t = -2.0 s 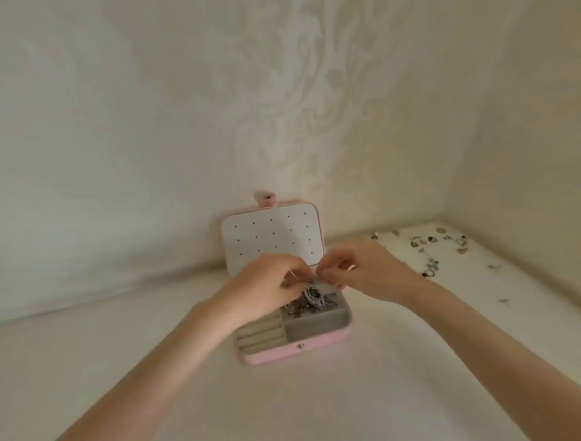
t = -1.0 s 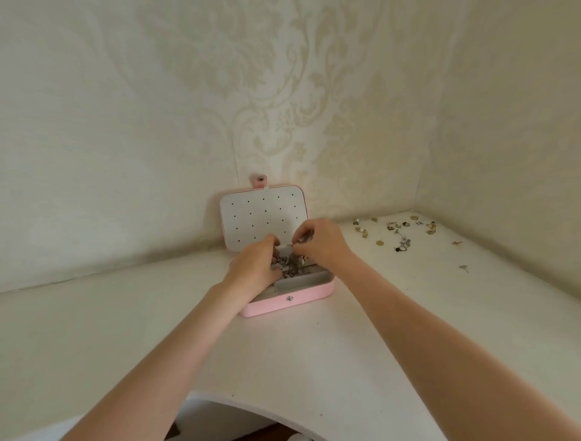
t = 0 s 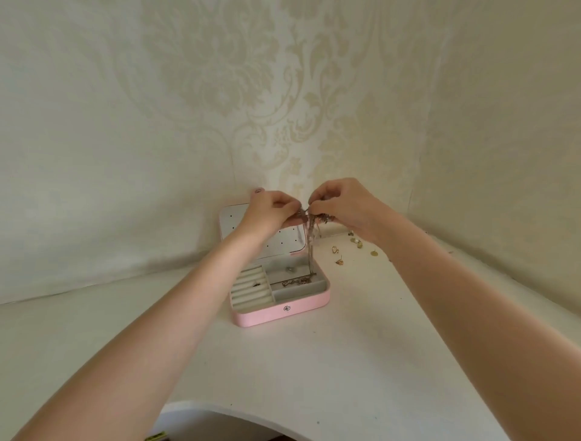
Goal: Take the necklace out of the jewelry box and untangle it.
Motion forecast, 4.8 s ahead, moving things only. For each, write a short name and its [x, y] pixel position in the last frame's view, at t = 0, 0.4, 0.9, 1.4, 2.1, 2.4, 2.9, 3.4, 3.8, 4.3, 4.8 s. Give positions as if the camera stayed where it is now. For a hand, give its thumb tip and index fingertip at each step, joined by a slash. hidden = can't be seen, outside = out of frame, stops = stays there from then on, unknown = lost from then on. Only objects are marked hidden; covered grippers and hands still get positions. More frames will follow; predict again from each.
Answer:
silver necklace with feather pendant: [316, 220] [320, 212] [338, 202] [345, 188] [414, 275] [428, 252] [425, 271] [416, 286] [414, 292] [427, 282] [420, 300]
tangled bunch of silver chains: [296, 281] [296, 281] [307, 275] [314, 201] [406, 299] [407, 294] stops
left hand: [297, 205]/[301, 208] [310, 179]/[316, 178] [297, 275]/[312, 268] [299, 189]/[308, 196] [372, 264]/[382, 264] [415, 267]/[424, 263] [385, 266]/[397, 260] [393, 252]/[402, 252] [395, 257]/[405, 257] [386, 256]/[397, 265] [409, 280]/[416, 276]
right hand: [310, 213]/[308, 207] [312, 203]/[312, 200] [327, 192]/[332, 189] [336, 174]/[341, 170] [405, 258]/[394, 255] [424, 245]/[405, 221] [426, 258]/[418, 250] [406, 275]/[405, 275] [395, 265]/[393, 257] [433, 252]/[430, 249] [410, 253]/[412, 258]

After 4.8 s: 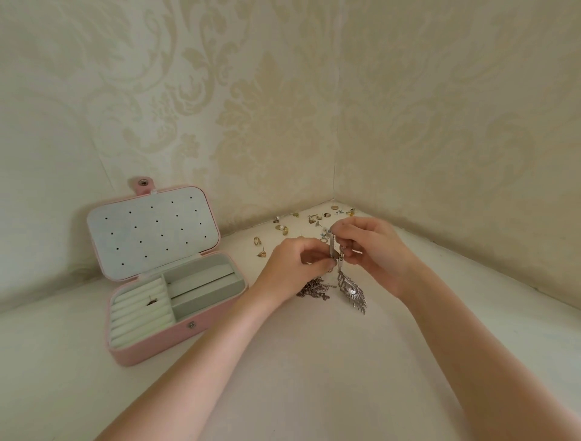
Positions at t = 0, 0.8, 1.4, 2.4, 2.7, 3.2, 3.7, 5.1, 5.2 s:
silver necklace with feather pendant: [347, 283] [347, 284] [347, 284] [345, 285] [346, 285] [349, 287] [346, 285] [314, 249] [322, 253]
left hand: [334, 262]/[340, 256] [316, 243]/[313, 236] [321, 251]/[321, 250] [307, 235]/[305, 234] [312, 237]/[312, 231] [321, 254]/[326, 250] [315, 245]/[316, 246] [294, 226]/[293, 218] [296, 221]/[296, 209]
right hand: [330, 232]/[332, 237] [318, 249]/[310, 246] [319, 250]/[318, 258] [314, 243]/[309, 245] [312, 246]/[313, 247] [320, 255]/[320, 252] [318, 246]/[331, 235] [337, 241]/[342, 246] [351, 226]/[352, 231]

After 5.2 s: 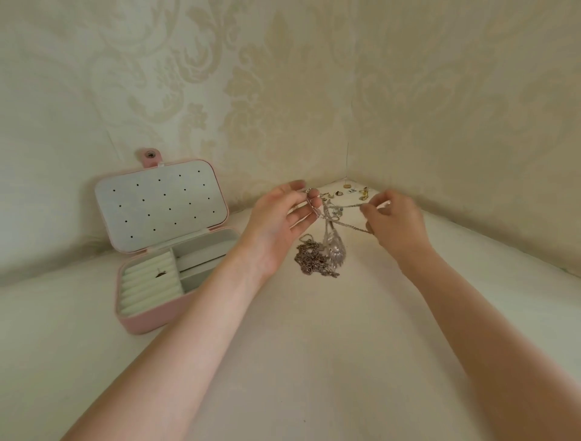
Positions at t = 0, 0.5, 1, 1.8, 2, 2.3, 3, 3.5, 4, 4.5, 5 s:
silver necklace with feather pendant: [333, 229] [323, 210] [324, 230] [335, 241] [335, 244] [338, 248] [344, 254] [343, 248] [336, 245] [338, 245] [337, 240]
left hand: [307, 194]/[307, 182] [301, 182]/[305, 164] [316, 192]/[328, 179] [326, 216]/[330, 212] [328, 222]/[332, 220] [332, 230]/[335, 229] [343, 249]/[340, 246] [341, 238]/[332, 231] [339, 222]/[320, 204] [339, 228]/[326, 200] [337, 224]/[327, 198]
right hand: [365, 202]/[366, 207] [379, 184]/[387, 179] [364, 218]/[354, 223] [332, 215]/[330, 217] [332, 222]/[334, 223] [332, 224]/[335, 226] [342, 244]/[354, 253] [337, 231]/[346, 240] [332, 224]/[328, 231] [335, 223]/[337, 232] [334, 219]/[344, 230]

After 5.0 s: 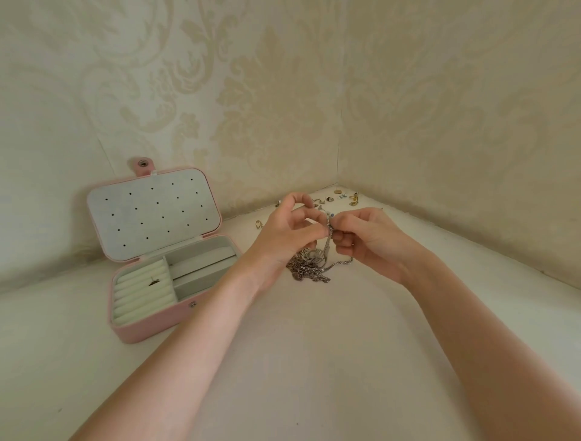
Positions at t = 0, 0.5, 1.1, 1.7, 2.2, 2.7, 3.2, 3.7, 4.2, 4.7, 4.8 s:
silver necklace with feather pendant: [328, 246] [324, 244] [326, 251] [322, 251] [318, 252] [322, 242] [321, 244] [329, 232] [323, 239] [316, 212] [307, 203]
left hand: [327, 231]/[317, 206] [319, 225]/[315, 204] [321, 232]/[320, 217] [316, 225]/[319, 229] [320, 224]/[326, 235] [321, 220]/[329, 224] [321, 213]/[325, 213] [328, 213]/[316, 203] [312, 218]/[309, 209] [284, 206]/[282, 200] [270, 198]/[267, 192]
right hand: [325, 226]/[334, 237] [318, 221]/[324, 233] [319, 228]/[328, 236] [321, 222]/[322, 227] [318, 237]/[320, 242] [322, 217]/[330, 220] [319, 227]/[325, 232] [333, 207]/[333, 206] [328, 217]/[331, 219] [383, 186]/[389, 193] [393, 180]/[396, 188]

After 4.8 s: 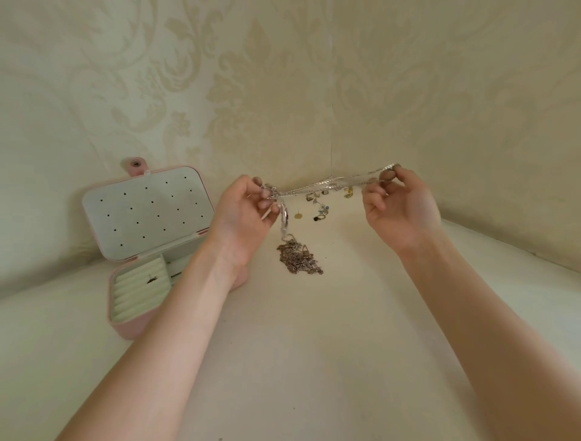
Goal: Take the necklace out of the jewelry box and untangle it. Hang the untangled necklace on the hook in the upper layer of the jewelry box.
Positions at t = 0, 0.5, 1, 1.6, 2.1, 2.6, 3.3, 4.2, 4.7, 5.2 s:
silver necklace with feather pendant: [300, 195] [267, 189] [248, 204] [183, 170] [190, 160] [163, 171] [123, 161] [120, 214] [110, 179] [139, 179]
pink jewelry box with perforated flap: [161, 258] [161, 258] [161, 258] [161, 258] [171, 255] [176, 256] stops
left hand: [263, 192]/[259, 186] [258, 153]/[247, 143] [249, 151]/[241, 144] [147, 208]/[150, 186] [135, 208]/[138, 194] [146, 113]/[179, 134] [153, 139]/[180, 143] [143, 183]/[148, 204] [115, 170]/[123, 163] [101, 195]/[109, 188]
right hand: [384, 169]/[387, 177] [323, 218]/[331, 233] [241, 184]/[244, 191] [170, 135]/[169, 151] [172, 106]/[179, 100] [169, 96]/[176, 94] [68, 10]/[72, 39] [200, 187]/[204, 181] [119, 167]/[126, 182] [121, 160]/[129, 169]

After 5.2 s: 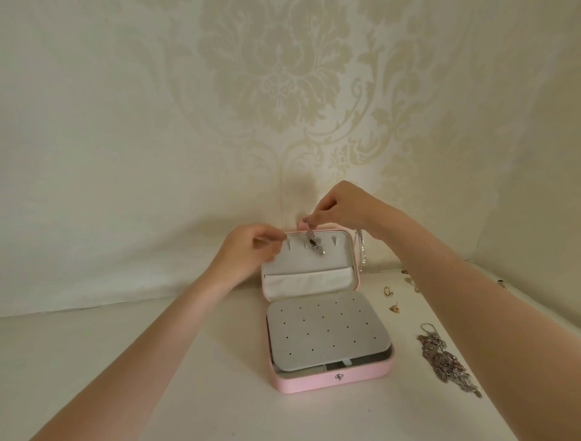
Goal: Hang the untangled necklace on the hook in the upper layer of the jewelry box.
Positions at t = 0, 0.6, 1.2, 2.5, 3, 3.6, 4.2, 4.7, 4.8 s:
silver necklace with feather pendant: [315, 239] [290, 250] [299, 264] [300, 265] [294, 261] [291, 262] [293, 257] [293, 263] [291, 264]
pink jewelry box with perforated flap: [322, 314] [325, 316] [333, 314] [336, 316] [341, 319] stops
left hand: [280, 243]/[288, 239] [287, 269]/[287, 264] [282, 267]/[281, 255] [299, 263]/[295, 248] [298, 257]/[289, 246] [296, 251]/[294, 245] [290, 245]/[295, 237] [290, 251]/[293, 240] [290, 249]/[293, 240]
right hand: [307, 221]/[310, 229] [291, 225]/[294, 229] [289, 253]/[293, 254] [290, 250]/[280, 246] [296, 233]/[298, 233] [290, 235]/[295, 238] [298, 239]/[302, 236] [322, 260]/[315, 252] [322, 266]/[315, 258]

